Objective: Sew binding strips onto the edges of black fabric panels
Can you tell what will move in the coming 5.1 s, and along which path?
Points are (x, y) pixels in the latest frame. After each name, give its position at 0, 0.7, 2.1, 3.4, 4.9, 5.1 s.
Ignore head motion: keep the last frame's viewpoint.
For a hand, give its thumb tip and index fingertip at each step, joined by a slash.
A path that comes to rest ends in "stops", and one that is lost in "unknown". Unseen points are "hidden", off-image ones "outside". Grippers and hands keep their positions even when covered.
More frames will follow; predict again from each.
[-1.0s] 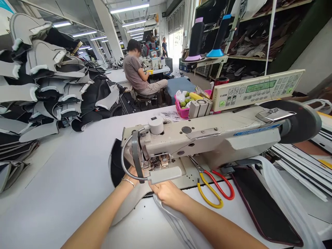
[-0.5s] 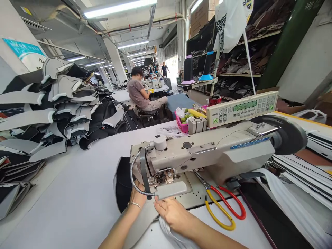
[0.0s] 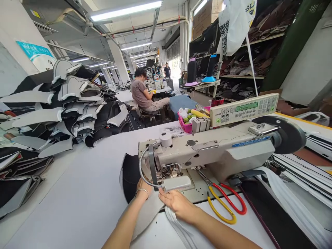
black and grey curved fabric panel: (136, 190) (124, 217) (123, 210) (123, 203) (125, 207) (124, 206)
white binding strip: (179, 230) outside hidden outside (171, 247) (170, 247)
left hand: (152, 181)/(152, 178) (142, 205)/(143, 195) (160, 236)/(150, 207) (146, 208)/(150, 198) (150, 221)/(152, 200) (150, 222)/(153, 200)
right hand: (171, 206)/(158, 196) (162, 229)/(147, 224) unknown

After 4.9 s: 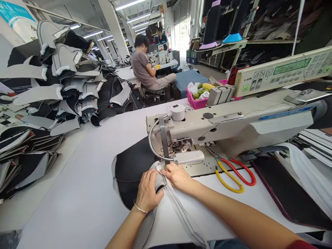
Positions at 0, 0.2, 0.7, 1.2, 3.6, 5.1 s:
black and grey curved fabric panel: (136, 176) (135, 176) (143, 167) (146, 168) stops
white binding strip: (179, 207) (179, 208) (183, 199) (186, 203) (168, 208) (198, 204)
red and yellow handled scissors: (228, 169) (228, 169) (228, 169) (228, 169) hidden (218, 184)
left hand: (160, 188)/(160, 172) (159, 189)/(161, 172) (167, 174)/(167, 163) (170, 177)/(170, 167) (171, 174)/(171, 176) (206, 189)/(200, 195)
right hand: (166, 176)/(161, 172) (167, 176)/(161, 174) (174, 172)/(170, 172) (178, 175)/(175, 176) unknown

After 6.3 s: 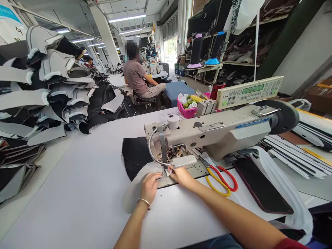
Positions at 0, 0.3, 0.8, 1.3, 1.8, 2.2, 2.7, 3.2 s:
black and grey curved fabric panel: (140, 168) (139, 166) (142, 167) (143, 168) (141, 161) (140, 154) (138, 154) (137, 152)
left hand: (158, 180)/(163, 175) (156, 174)/(157, 171) (160, 181)/(168, 180) (166, 185)/(171, 181) (161, 176)/(164, 180) (156, 166)/(160, 168) (155, 168)/(161, 169) (151, 166)/(157, 156)
right hand: (171, 174)/(168, 173) (170, 177)/(170, 179) (173, 179)/(170, 178) (171, 179)/(168, 180) (171, 177)/(166, 177) (171, 176)/(166, 175) (189, 164)/(185, 163) (199, 152)/(195, 150)

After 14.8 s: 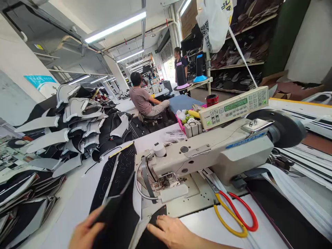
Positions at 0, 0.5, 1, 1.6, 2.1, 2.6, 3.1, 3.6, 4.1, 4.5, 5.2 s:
black and grey curved fabric panel: (153, 232) (153, 222) (160, 243) outside outside outside outside outside outside outside outside
long black panel with red stripe: (117, 194) hidden hidden (100, 236) outside (92, 224) (92, 243) (113, 215) (115, 211) (116, 210) (117, 208)
right hand: (159, 238)/(149, 226) (154, 232)/(146, 219) (156, 237)/(145, 221) outside/(145, 240) outside outside (157, 247)/(149, 231) (160, 231)/(165, 234) (163, 232)/(161, 234) (163, 232)/(163, 235) (164, 229)/(164, 231)

